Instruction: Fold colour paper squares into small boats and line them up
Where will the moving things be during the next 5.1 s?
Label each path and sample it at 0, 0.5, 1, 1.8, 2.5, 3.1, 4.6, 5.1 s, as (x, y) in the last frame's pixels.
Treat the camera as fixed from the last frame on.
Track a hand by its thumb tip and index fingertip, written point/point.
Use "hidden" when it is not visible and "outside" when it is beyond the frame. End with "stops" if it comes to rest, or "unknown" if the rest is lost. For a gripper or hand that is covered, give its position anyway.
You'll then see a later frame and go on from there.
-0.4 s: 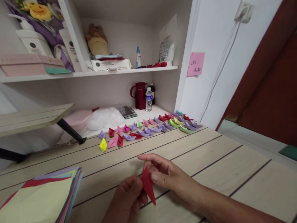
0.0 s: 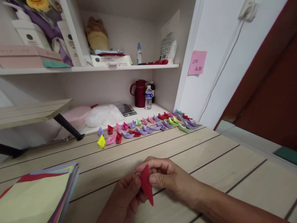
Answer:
red folded paper boat: (147, 183) (146, 185) (146, 179) (149, 182) (150, 179) (146, 176) (145, 178) (141, 175)
left hand: (142, 177)/(143, 186) (144, 177)/(147, 183) (141, 174)/(141, 184) (143, 179)/(144, 187) (143, 179)/(147, 168) (147, 180)/(148, 164) (144, 176)/(141, 163) (142, 175)/(135, 162)
right hand: (150, 182)/(139, 171) (151, 190)/(139, 173) (146, 182)/(138, 168) (144, 182)/(147, 178) (153, 178)/(152, 177) (151, 178)/(149, 177) (146, 186)/(140, 162) (144, 191)/(140, 166)

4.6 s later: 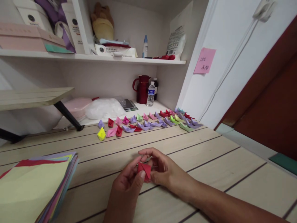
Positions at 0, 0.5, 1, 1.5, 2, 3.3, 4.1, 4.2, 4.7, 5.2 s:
red folded paper boat: (145, 171) (142, 168) (136, 164) (140, 166) (140, 165) (141, 170) (140, 165) stops
left hand: (144, 168)/(141, 157) (142, 168)/(135, 155) (138, 164)/(131, 154) (142, 168)/(135, 162) (139, 170)/(139, 170) (143, 171)/(142, 181) (142, 170)/(140, 168) (142, 170)/(141, 169) (140, 168)/(140, 166) (138, 168)/(138, 170)
right hand: (146, 178)/(141, 155) (144, 183)/(140, 159) (142, 189)/(142, 175) (142, 176)/(147, 178) (141, 174)/(150, 177) (141, 179)/(148, 183) (141, 170)/(147, 180) stops

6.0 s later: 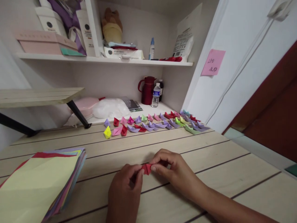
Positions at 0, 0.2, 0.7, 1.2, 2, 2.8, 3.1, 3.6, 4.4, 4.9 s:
red folded paper boat: (147, 168) (147, 165) (150, 158) (147, 162) (148, 164) (139, 162) (153, 171) (151, 170) (149, 175) (148, 168)
left hand: (142, 171)/(144, 171) (142, 167)/(140, 160) (138, 162)/(140, 164) (140, 162)/(141, 180) (145, 162)/(144, 180) (140, 162)/(136, 177) (148, 167)/(148, 191) (147, 165)/(141, 199) (146, 172)/(147, 171) (149, 173)/(148, 168)
right hand: (152, 167)/(151, 170) (151, 163)/(153, 166) (153, 158)/(156, 160) (153, 160)/(153, 164) (153, 161)/(153, 166) (148, 185)/(145, 151) (147, 182)/(144, 165) (147, 177)/(147, 171) (141, 188)/(150, 181) (148, 169)/(150, 173)

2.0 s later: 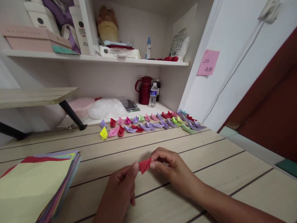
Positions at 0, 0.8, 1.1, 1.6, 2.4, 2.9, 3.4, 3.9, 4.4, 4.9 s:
red folded paper boat: (145, 165) (136, 164) (150, 173) (148, 172) (146, 177) (145, 170) (145, 171) (144, 172) (147, 172) (147, 172)
left hand: (142, 164)/(141, 183) (137, 164)/(133, 180) (146, 169)/(146, 194) (144, 167)/(138, 203) (143, 174)/(144, 173) (146, 175)/(145, 170) (144, 175)/(143, 174) (142, 175)/(141, 176) (145, 178)/(146, 180) (144, 175)/(143, 177)
right hand: (150, 163)/(150, 168) (145, 188)/(142, 153) (145, 185)/(141, 168) (144, 180)/(145, 174) (139, 192)/(147, 184) (145, 171)/(147, 175) (146, 174)/(144, 156) (148, 172)/(145, 160) (152, 180)/(142, 164) (149, 177)/(141, 163)

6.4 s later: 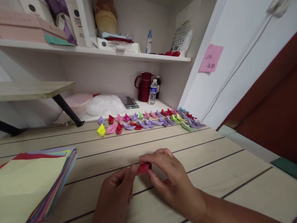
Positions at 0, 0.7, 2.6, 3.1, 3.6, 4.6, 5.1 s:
red folded paper boat: (144, 168) (147, 167) (145, 169) (148, 171) (147, 173) (147, 177) (140, 182)
right hand: (152, 169)/(141, 160) (155, 168)/(143, 162) (157, 174)/(145, 167) (159, 172)/(150, 163) (157, 173)/(149, 171) (151, 175)/(146, 174) (147, 181)/(145, 181)

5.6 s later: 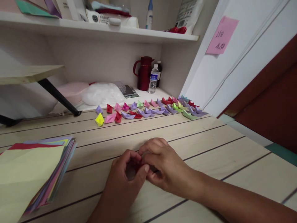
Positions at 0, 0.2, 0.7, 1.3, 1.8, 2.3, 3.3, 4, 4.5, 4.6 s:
red folded paper boat: (140, 167) (144, 178) (145, 170) (145, 168) (147, 169) (146, 166) (148, 166) (149, 171) (152, 170) (151, 169)
left hand: (146, 168)/(143, 166) (142, 166)/(142, 167) (141, 167)/(144, 163) (144, 175)/(144, 167) (142, 173)/(146, 169) (139, 172)/(143, 173) (141, 171)/(146, 166) (140, 175)/(147, 171) (140, 172)/(148, 166) (140, 172)/(148, 168)
right hand: (146, 169)/(144, 171) (146, 170)/(144, 173) (148, 168)/(147, 170) (151, 165)/(149, 165) (152, 166)/(151, 169) (151, 165)/(151, 166) (155, 166)/(145, 159) (153, 174)/(149, 169) (161, 172)/(150, 168) (159, 172)/(153, 167)

